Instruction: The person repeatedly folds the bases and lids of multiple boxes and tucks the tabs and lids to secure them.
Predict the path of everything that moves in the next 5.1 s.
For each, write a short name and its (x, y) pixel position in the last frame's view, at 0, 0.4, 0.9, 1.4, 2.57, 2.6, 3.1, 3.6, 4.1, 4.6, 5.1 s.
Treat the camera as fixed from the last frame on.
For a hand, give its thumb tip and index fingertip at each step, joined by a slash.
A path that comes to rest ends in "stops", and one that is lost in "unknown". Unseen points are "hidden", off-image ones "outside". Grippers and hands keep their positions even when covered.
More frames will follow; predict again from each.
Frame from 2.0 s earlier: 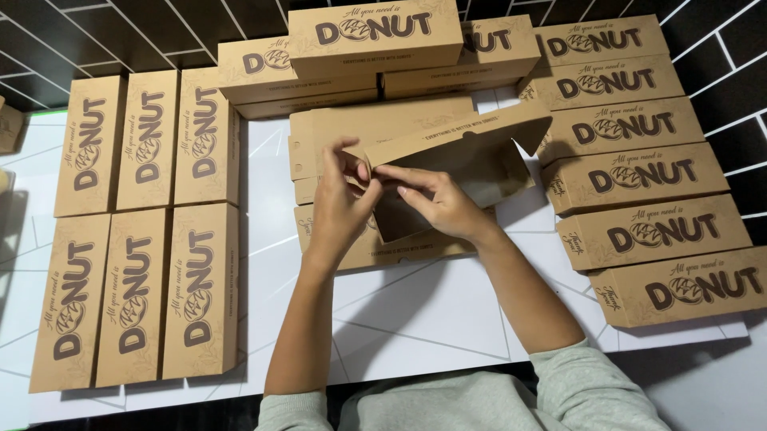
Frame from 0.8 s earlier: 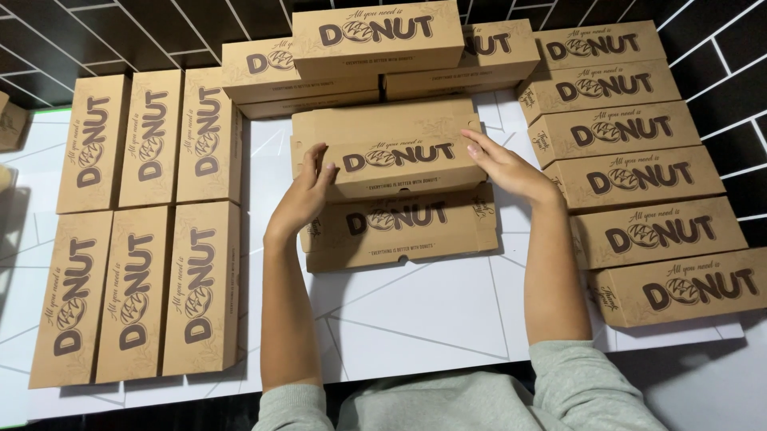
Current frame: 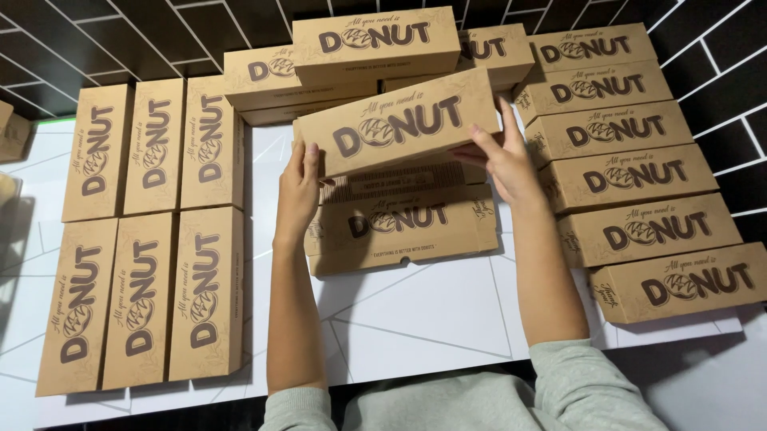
assembled brown donut box: (398, 126) (614, 28) (609, 42) (595, 38) stops
flat brown donut box blank: (393, 187) (393, 187) (393, 187) (393, 187) (387, 176) (386, 177) (384, 183) (386, 183) (424, 133) (397, 181) (385, 169)
left hand: (313, 139)/(304, 132) (340, 162)/(314, 149) (344, 169)/(313, 147) (344, 169)/(313, 147) (383, 220)/(370, 183) (394, 236)/(378, 193) (381, 268)/(382, 219) (322, 228)/(327, 216) (249, 131)/(237, 150) (383, 269)/(377, 231) (367, 217)/(364, 199)
right hand: (467, 122)/(500, 93) (712, 13)/(699, 25) (677, 46)/(683, 57) (494, 86)/(495, 89) (398, 235)/(398, 197) (399, 249)/(398, 205) (409, 264)/(399, 223) (495, 226)/(464, 204) (597, 103)/(596, 117) (458, 104)/(464, 101) (395, 231)/(387, 215)

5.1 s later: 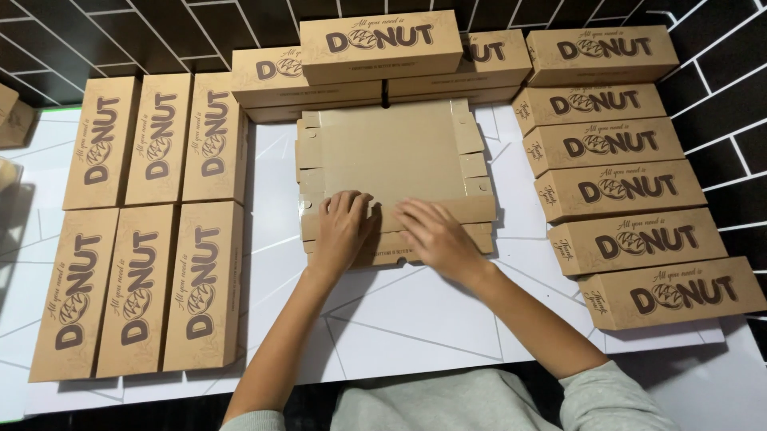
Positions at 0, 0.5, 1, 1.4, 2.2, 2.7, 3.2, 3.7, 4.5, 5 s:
left hand: (372, 217)/(370, 199) (396, 236)/(368, 199) (393, 235)/(372, 200) (394, 237)/(367, 200) (388, 234)/(374, 201) (403, 248)/(399, 213) (394, 240)/(378, 203) (397, 241)/(387, 206) (396, 243)/(392, 212) (397, 239)/(380, 206)
right hand: (400, 233)/(392, 217) (410, 242)/(422, 200) (417, 232)/(433, 196) (419, 231)/(428, 198) (415, 234)/(429, 199) (404, 244)/(397, 215) (414, 235)/(418, 201) (415, 231)/(421, 199) (402, 243)/(395, 214) (412, 237)/(414, 204)

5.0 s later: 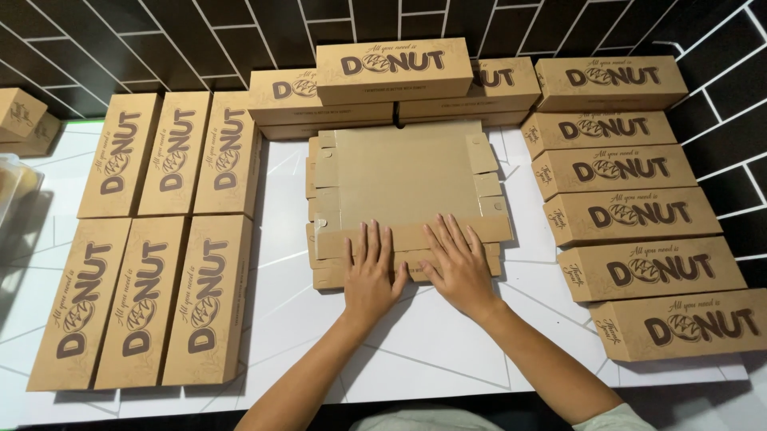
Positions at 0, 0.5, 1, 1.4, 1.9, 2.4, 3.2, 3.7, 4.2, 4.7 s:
flat brown donut box blank: (409, 192) (409, 189) (406, 187) (409, 188) (406, 193) (404, 192) (404, 192) (396, 192) (400, 204) (400, 203)
left hand: (404, 264)/(388, 229) (413, 268)/(414, 235) (414, 268)/(413, 237) (409, 265)/(401, 233) (410, 265)/(406, 233) (407, 265)/(389, 228) (401, 268)/(397, 229) (375, 256)/(366, 228) (303, 218)/(287, 214) (316, 210)/(314, 201)
right hand: (420, 263)/(422, 229) (422, 259)/(413, 234) (420, 258)/(410, 236) (423, 261)/(412, 238) (424, 266)/(412, 246) (417, 267)/(404, 244) (407, 266)/(395, 244) (428, 246)/(425, 228) (481, 201)/(492, 197) (480, 199)/(485, 195)

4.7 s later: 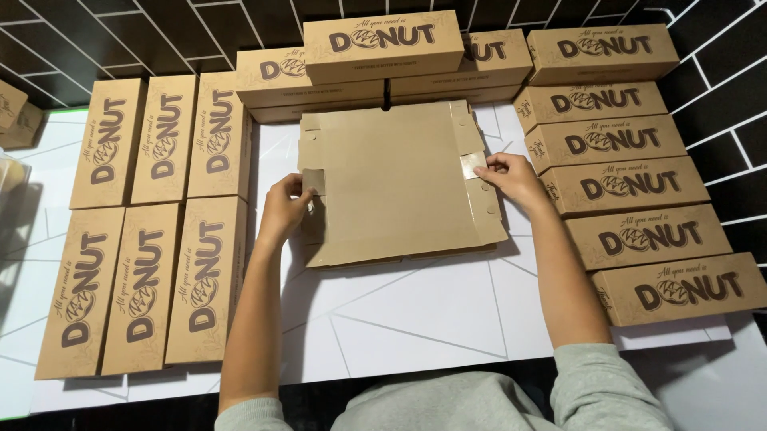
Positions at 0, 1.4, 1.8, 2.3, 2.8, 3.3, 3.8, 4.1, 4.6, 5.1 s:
flat brown donut box blank: (398, 181) (397, 166) stops
left hand: (314, 191)/(312, 182) (396, 191)/(391, 162) (396, 190)/(387, 161) (393, 188)/(371, 158) (393, 186)/(371, 159) (396, 189)/(386, 160) (392, 185)/(367, 156) (394, 185)/(376, 157) (392, 186)/(376, 159) (396, 191)/(395, 161)
right hand: (477, 173)/(481, 169) (399, 190)/(389, 163) (398, 189)/(392, 163) (400, 186)/(413, 151) (405, 183)/(408, 154) (399, 189)/(393, 161) (406, 180)/(424, 147) (405, 179)/(420, 149) (400, 190)/(394, 175) (405, 187)/(406, 168)

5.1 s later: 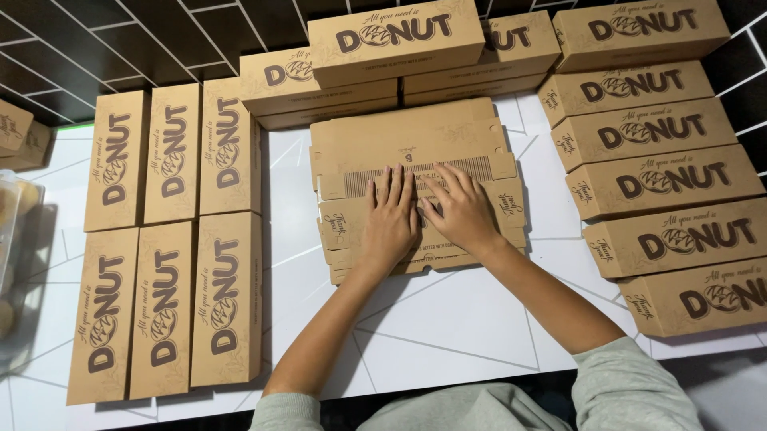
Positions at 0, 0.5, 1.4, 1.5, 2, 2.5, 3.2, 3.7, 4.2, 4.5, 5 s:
flat brown donut box blank: (416, 177) (415, 176) (412, 175) (413, 178) (408, 185) (408, 175) (408, 160) (408, 160) (407, 158) (409, 160) (412, 161)
left hand: (414, 206)/(412, 173) (414, 204)/(412, 172) (411, 206)/(387, 173) (424, 247)/(393, 195) (389, 268)/(401, 237) (376, 218)/(391, 177) (388, 186)/(398, 155) (399, 157)/(392, 131) (395, 155)/(384, 127) (394, 153)/(377, 126) (397, 158)/(392, 130)
right hand: (424, 201)/(423, 180) (425, 198)/(422, 187) (430, 202)/(439, 171) (428, 237)/(431, 195) (444, 265)/(434, 234) (461, 212)/(431, 172) (453, 178)/(414, 152) (401, 151)/(394, 135) (410, 154)/(403, 129) (522, 76)/(511, 79) (673, 46)/(655, 46)

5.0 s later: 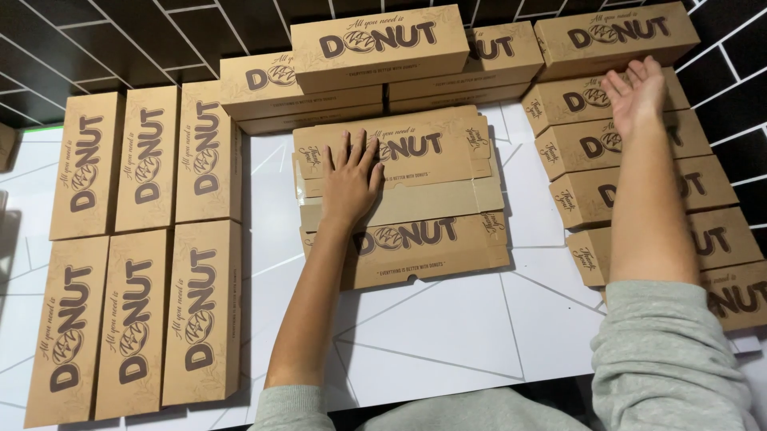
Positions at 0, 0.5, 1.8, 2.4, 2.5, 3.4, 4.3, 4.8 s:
flat brown donut box blank: (397, 169) (397, 168) (392, 174) (394, 175) (395, 175) (393, 186) (398, 201) (409, 196)
left hand: (382, 166)/(377, 137) (386, 165)/(379, 136) (379, 166)/(359, 136) (385, 168)/(380, 141) (381, 165)/(373, 138) (376, 210)/(366, 157) (367, 166)/(358, 152) (365, 145)/(365, 124)
right hand: (647, 61)/(631, 61) (396, 157)/(386, 144) (404, 158)/(411, 130) (396, 170)/(391, 144) (397, 167)/(398, 142) (417, 207)/(417, 151) (428, 158)/(423, 145) (413, 138)/(404, 120)

